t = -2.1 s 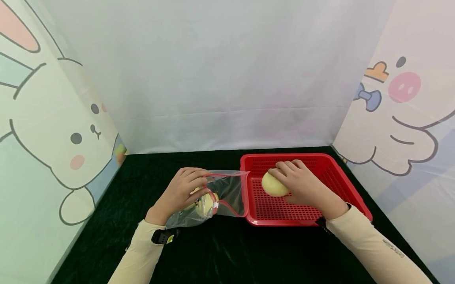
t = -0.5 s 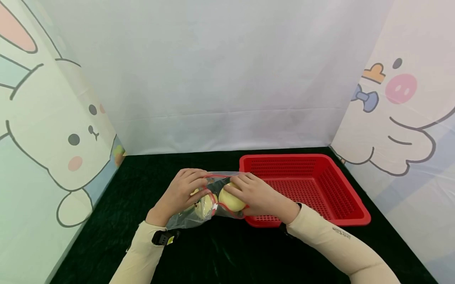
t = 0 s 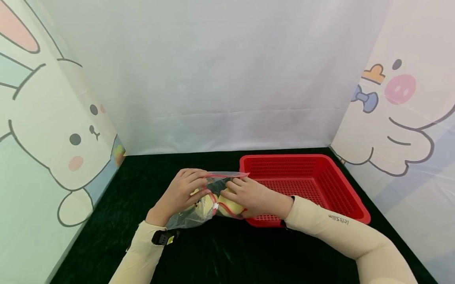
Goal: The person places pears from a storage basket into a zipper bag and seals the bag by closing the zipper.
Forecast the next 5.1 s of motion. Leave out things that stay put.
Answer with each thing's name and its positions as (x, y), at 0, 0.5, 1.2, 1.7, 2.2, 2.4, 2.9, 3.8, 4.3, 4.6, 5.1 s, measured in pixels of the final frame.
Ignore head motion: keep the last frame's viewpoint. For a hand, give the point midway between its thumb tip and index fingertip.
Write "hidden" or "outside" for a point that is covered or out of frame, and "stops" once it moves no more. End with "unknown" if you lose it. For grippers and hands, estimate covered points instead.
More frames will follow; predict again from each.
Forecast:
clear zipper bag with red seal: (210, 200) (210, 199) (209, 199) (209, 200) (210, 199) (209, 200) (209, 199) (208, 196) (204, 192) (206, 191) (212, 193)
yellow pear: (230, 203) (229, 204) (225, 204) (225, 204) (225, 203) (225, 203) (225, 203) (222, 201) (220, 193) (220, 190) (224, 186)
yellow pear: (205, 207) (205, 207) (205, 207) (205, 207) (205, 207) (205, 207) (205, 207) (203, 205) (206, 204) (209, 203) (218, 204)
yellow pear: (190, 202) (190, 202) (190, 202) (190, 202) (190, 202) (190, 202) (190, 202) (188, 201) (187, 199) (191, 200) (202, 203)
left hand: (207, 192) (208, 193) (205, 194) (205, 193) (205, 192) (205, 192) (204, 192) (201, 188) (191, 178) (186, 176) (184, 176)
right hand: (230, 209) (227, 209) (228, 212) (228, 211) (235, 205) (241, 205) (248, 207) (242, 202) (235, 187) (235, 178) (236, 167)

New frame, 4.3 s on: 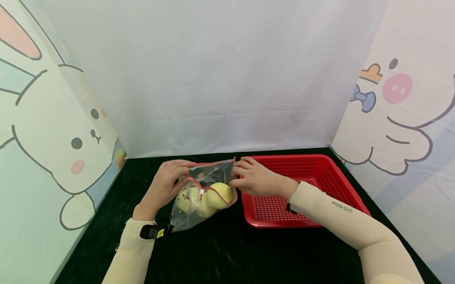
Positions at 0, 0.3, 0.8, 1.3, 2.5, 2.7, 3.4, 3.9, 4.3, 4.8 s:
clear zipper bag with red seal: (204, 194) (206, 193) (212, 194) (215, 194) (215, 196) (216, 196) (217, 196) stops
yellow pear: (220, 195) (220, 191) (223, 188) (225, 186) (209, 199) (209, 199) (210, 200) (209, 200) (212, 200) (214, 200)
yellow pear: (205, 206) (208, 205) (217, 205) (225, 204) (226, 208) stops
yellow pear: (187, 200) (191, 201) (202, 205) (207, 206) hidden hidden hidden hidden hidden hidden
left hand: (190, 180) (185, 178) (184, 178) (188, 179) (188, 181) (191, 181) (191, 189) (199, 204) (204, 207) (205, 209)
right hand: (234, 188) (234, 179) (235, 169) (235, 163) (236, 168) (237, 168) stops

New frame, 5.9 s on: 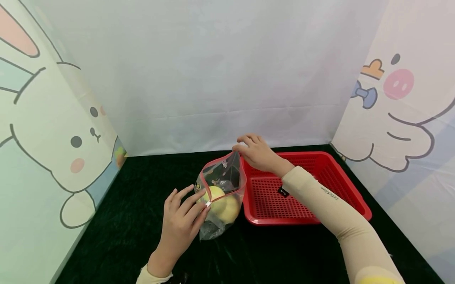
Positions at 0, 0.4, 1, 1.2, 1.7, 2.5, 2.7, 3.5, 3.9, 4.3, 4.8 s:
clear zipper bag with red seal: (221, 195) (220, 195) (211, 196) (209, 195) (205, 191) (208, 194) stops
yellow pear: (215, 200) (214, 200) (204, 199) (202, 198) (199, 190) (203, 192) (202, 192) (200, 194) stops
yellow pear: (229, 210) (228, 210) (220, 214) (216, 216) (209, 213) (209, 215) stops
left hand: (206, 211) (205, 211) (175, 196) (169, 190) (161, 177) (161, 172) (160, 173) (155, 177) stops
right hand: (236, 152) (237, 153) (237, 153) (237, 155) (241, 161) (246, 171) (247, 171) (244, 169) (230, 170) (200, 171) (176, 174)

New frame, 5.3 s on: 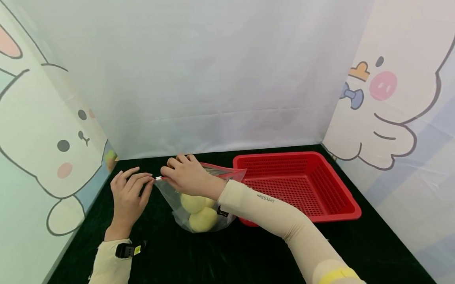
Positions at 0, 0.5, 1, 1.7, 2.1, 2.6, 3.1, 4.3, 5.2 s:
left hand: (149, 181) (150, 181) (150, 180) (148, 178) (147, 179) (145, 180) (142, 182) (138, 186) (140, 186)
right hand: (162, 178) (159, 179) (158, 179) (167, 177) (179, 177) (193, 178) (210, 174) (235, 173) (234, 171)

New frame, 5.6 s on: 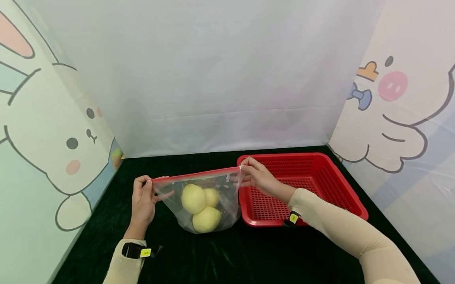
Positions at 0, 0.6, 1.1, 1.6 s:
clear zipper bag with red seal: (201, 199) (201, 204) (201, 193) (202, 190)
yellow pear: (194, 199) (190, 204) (191, 194) (192, 188)
yellow pear: (206, 220) (202, 230) (199, 215) (195, 207)
yellow pear: (211, 197) (210, 211) (210, 206) (211, 203)
left hand: (147, 180) (152, 172) (160, 162) (165, 161)
right hand: (242, 168) (237, 165) (232, 152) (231, 152)

